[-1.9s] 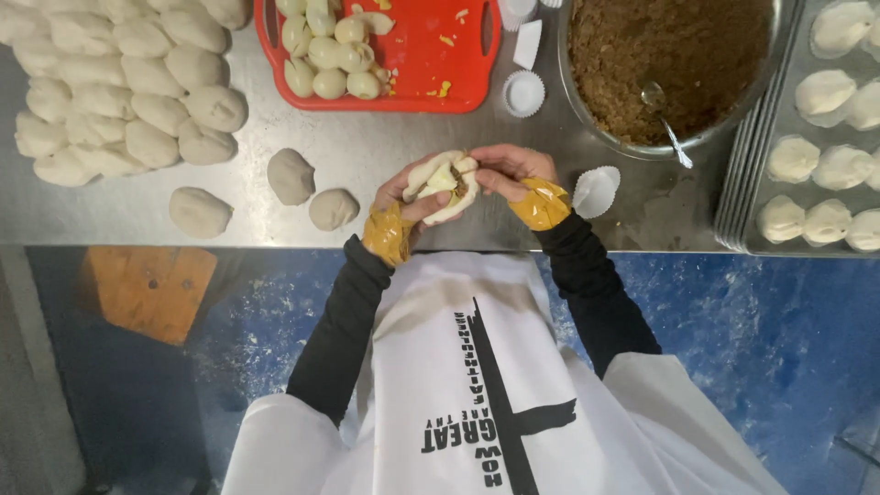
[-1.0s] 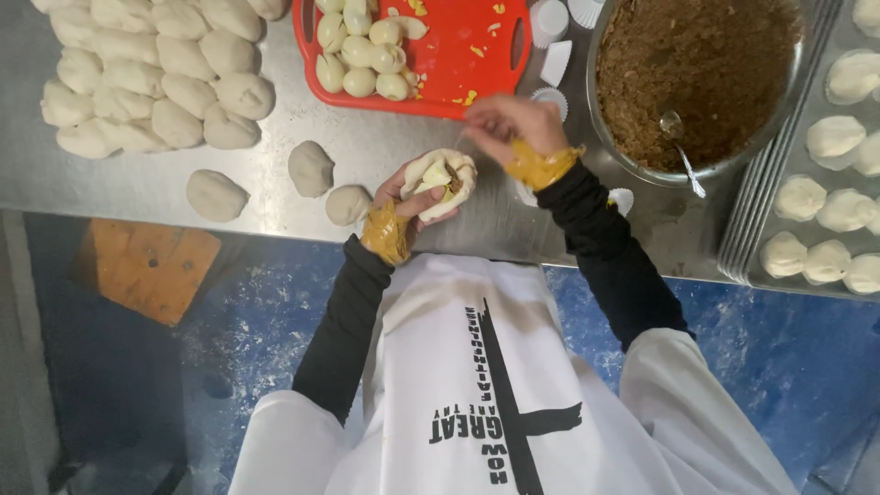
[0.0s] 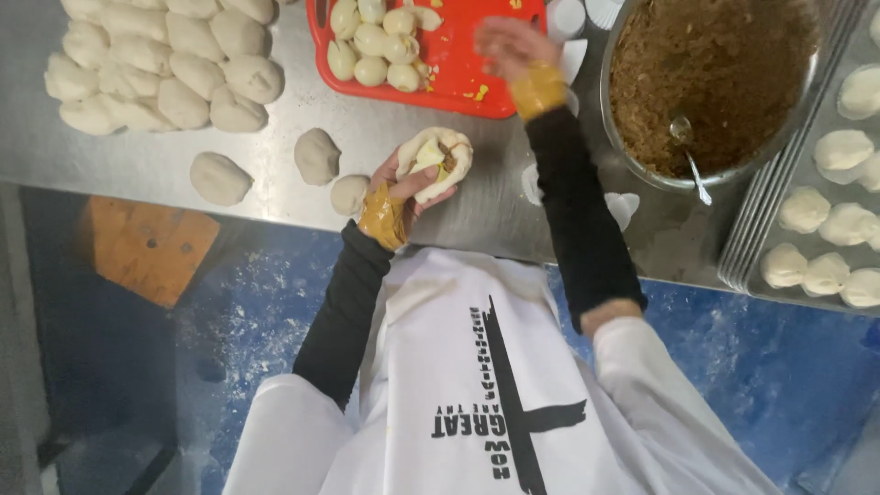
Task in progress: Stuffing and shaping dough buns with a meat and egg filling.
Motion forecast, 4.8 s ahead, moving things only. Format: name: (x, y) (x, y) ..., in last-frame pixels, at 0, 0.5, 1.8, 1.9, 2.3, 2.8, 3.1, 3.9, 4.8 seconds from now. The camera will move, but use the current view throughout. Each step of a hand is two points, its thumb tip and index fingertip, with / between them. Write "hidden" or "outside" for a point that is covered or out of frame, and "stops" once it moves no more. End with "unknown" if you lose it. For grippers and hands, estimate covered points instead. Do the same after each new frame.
dough bun with meat and egg filling: (435, 161) (426, 158) (461, 170) (461, 174) (458, 167) (445, 161) (446, 160) (446, 149) (440, 165)
left hand: (431, 170)/(433, 137) (425, 167)/(424, 132) (458, 166)/(463, 145) (459, 169)/(464, 147) (453, 168)/(449, 131) (447, 161)/(438, 127) (447, 163)/(444, 132) (441, 154)/(436, 121) (427, 170)/(444, 129)
right hand: (505, 52)/(501, 29) (474, 93)/(472, 74) (488, 169)/(484, 142) (488, 172)/(484, 155) (484, 169)/(488, 151) (473, 174)/(480, 162) (473, 165)/(473, 145) (474, 168)/(476, 151) (457, 179)/(465, 159)

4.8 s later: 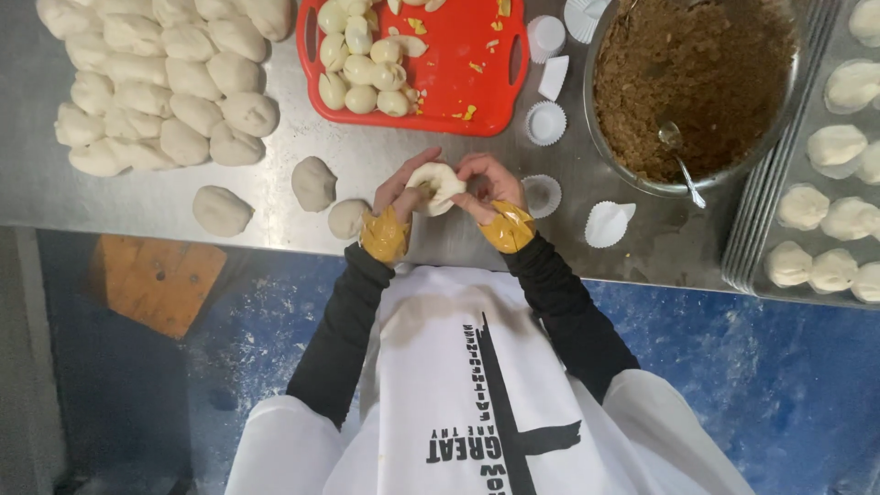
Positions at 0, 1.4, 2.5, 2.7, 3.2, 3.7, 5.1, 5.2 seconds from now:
dough bun with meat and egg filling: (436, 187) (449, 195) (448, 217) (445, 228) (549, 214) (522, 204) (867, 255) (878, 252)
single white paper liner: (539, 195) (539, 195) (539, 195) (539, 195) (539, 195) (531, 207) (877, 258) outside
left hand: (422, 193)/(436, 154) (420, 148)/(459, 177) (424, 168)/(472, 204) (414, 196)/(454, 220) (437, 197)/(461, 195) (451, 193)/(474, 196) (677, 244)/(657, 228) (673, 238)/(653, 224)
right hand: (454, 199)/(460, 180) (458, 210)/(463, 175) (452, 220)/(457, 209) (452, 235)/(450, 217) (550, 223)/(555, 202) (527, 213)/(540, 189) (845, 250)/(878, 254) (857, 253)/outside

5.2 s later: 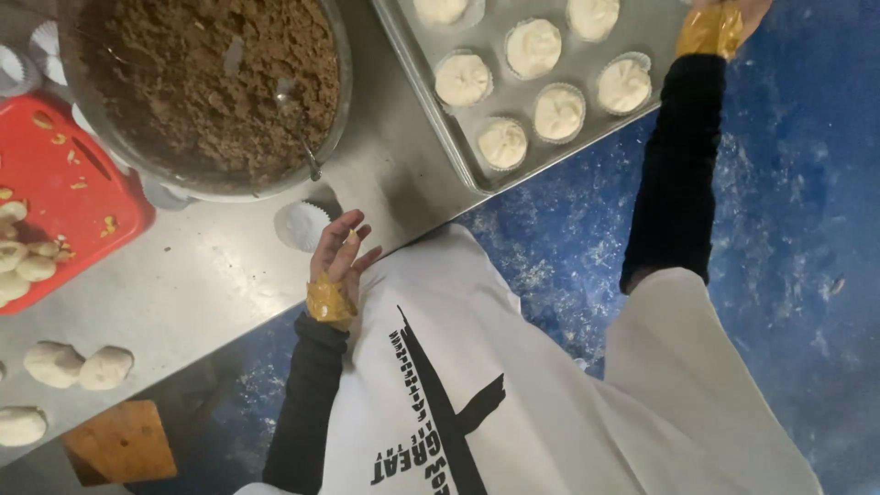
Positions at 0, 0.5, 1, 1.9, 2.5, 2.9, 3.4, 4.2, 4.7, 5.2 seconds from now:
dough bun with meat and egg filling: (662, 13) outside stops
piece of white dough: (106, 367) (106, 367) (106, 367) (121, 350) (83, 356) (31, 381) (79, 369) (72, 374) (100, 381) (95, 375)
single white paper liner: (658, 19) outside hidden hidden hidden hidden hidden hidden hidden hidden
nested white paper liners: (303, 224) (303, 224) (299, 225) (181, 252) stops
left hand: (352, 237)/(355, 215) (316, 245)/(312, 238) (245, 315)/(245, 308) (166, 330)/(152, 321) (121, 326)/(145, 293) (70, 368)/(123, 311) (144, 332)/(167, 300) (132, 336)/(167, 306) (151, 348)/(180, 311) (140, 339)/(169, 303)
right hand: (659, 17)/outside (610, 47)/(628, 20) (312, 219)/(302, 207) (177, 300)/(156, 275) (136, 311)/(113, 283) (156, 411)/(108, 341) (154, 383)/(106, 307) (157, 393)/(109, 312) (143, 336)/(133, 300) (152, 323)/(137, 302)

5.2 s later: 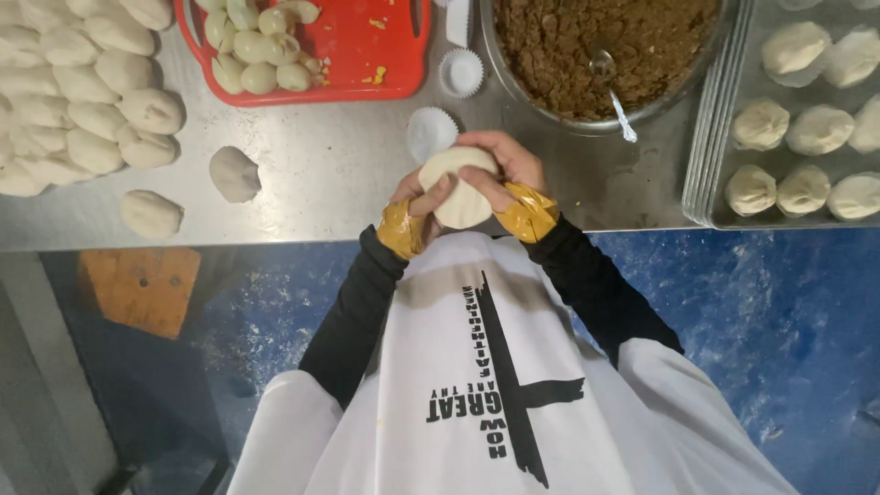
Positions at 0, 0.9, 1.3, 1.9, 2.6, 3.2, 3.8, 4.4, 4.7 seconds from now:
piece of white dough: (459, 187) (477, 174) (483, 167) (487, 161) (491, 139) (520, 103) (522, 104) (525, 100) (517, 103)
metal spoon: (613, 98) (613, 98) (613, 98) (629, 76) (631, 22) (614, 36) (594, 54) (575, 70) (597, 51)
left hand: (449, 178)/(467, 161) (466, 175)/(473, 156) (477, 170)/(487, 147) (473, 158)/(478, 149) (492, 127)/(496, 118) (527, 103)/(523, 84) (530, 105)/(525, 83) (531, 97)/(527, 83) (504, 84)/(508, 86)
right hand: (465, 170)/(465, 142) (501, 145)/(495, 128) (500, 174)/(503, 152) (583, 115)/(608, 104) (655, 37)/(654, 19) (614, 53)/(607, 39) (605, 68)/(600, 62) (592, 80)/(591, 74) (614, 70)/(614, 63)

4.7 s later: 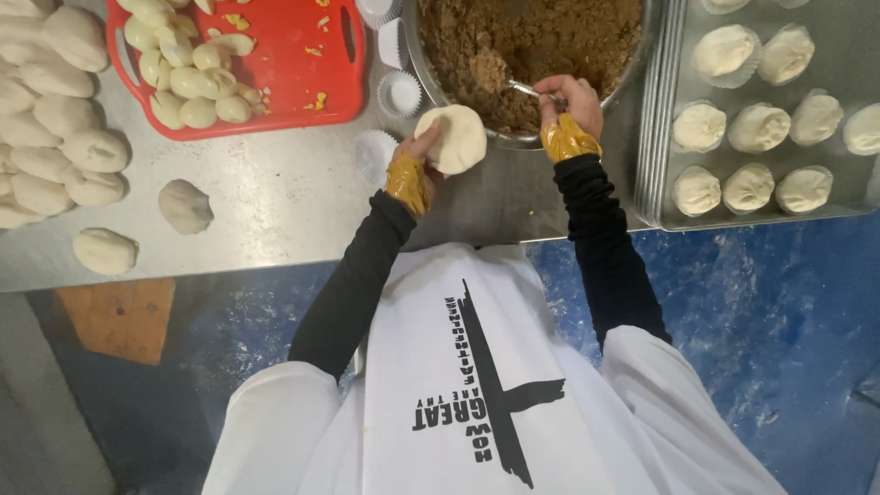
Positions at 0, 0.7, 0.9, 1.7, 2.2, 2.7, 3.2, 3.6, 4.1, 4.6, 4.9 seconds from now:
piece of white dough: (451, 139) (475, 80) (470, 87) (430, 140) (423, 146) (427, 143) (444, 124) (475, 90) (472, 91) (466, 103) (466, 102)
metal spoon: (520, 85) (516, 105) (519, 93) (548, 81) (562, 75) (540, 89) (550, 77) (527, 85) (526, 102) (527, 114) (557, 91)
left hand: (433, 124)/(442, 121) (465, 76)/(472, 65) (459, 84)/(467, 68) (430, 151)/(428, 127) (424, 154)/(420, 130) (426, 150)/(422, 128) (446, 128)/(442, 105) (455, 69)/(474, 64) (464, 85)/(467, 67) (463, 104)/(461, 76) (466, 103)/(463, 79)
right hand: (543, 98)/(542, 92) (536, 123)/(532, 114) (550, 123)/(547, 116) (588, 61)/(590, 53) (570, 79)/(565, 73) (562, 91)/(558, 85) (575, 91)/(576, 84) (551, 108)/(550, 102) (549, 127)/(548, 121) (558, 140)/(556, 134) (580, 124)/(577, 118)

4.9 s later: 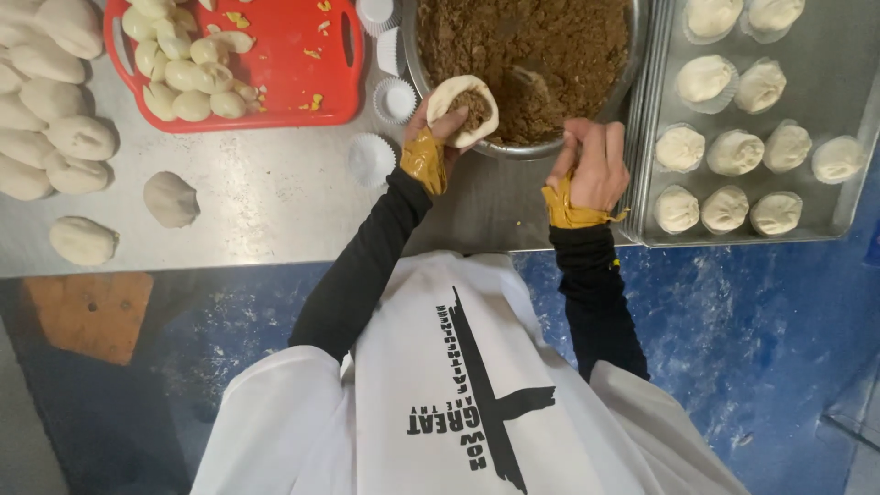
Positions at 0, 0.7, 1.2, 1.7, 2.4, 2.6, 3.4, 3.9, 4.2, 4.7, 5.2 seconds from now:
piece of white dough: (462, 110) (440, 153) (357, 208) (250, 240) (186, 271) (186, 272) (186, 263) stops
metal spoon: (550, 103) (546, 112) (522, 91) stops
piece of boiled egg: hidden hidden hidden hidden hidden (153, 100) (202, 86) (215, 102) (223, 102) (237, 94) (225, 101)
left hand: (461, 111)/(460, 87) (447, 168)/(439, 129) (357, 221)/(346, 184) (252, 237)/(258, 216) (168, 278)/(177, 253) (167, 276)/(177, 253) (168, 268)/(180, 244) (175, 265)/(181, 240) stops
right hand: (572, 136)/(569, 130) (549, 130)/(554, 115) (387, 202)/(384, 189) (258, 235)/(256, 222) (170, 105)/(115, 104) (173, 104)/(132, 95) (225, 89)/(195, 75) (241, 102)/(200, 85) (240, 106)/(211, 88) (257, 83)/(222, 67) (241, 103)/(211, 93)

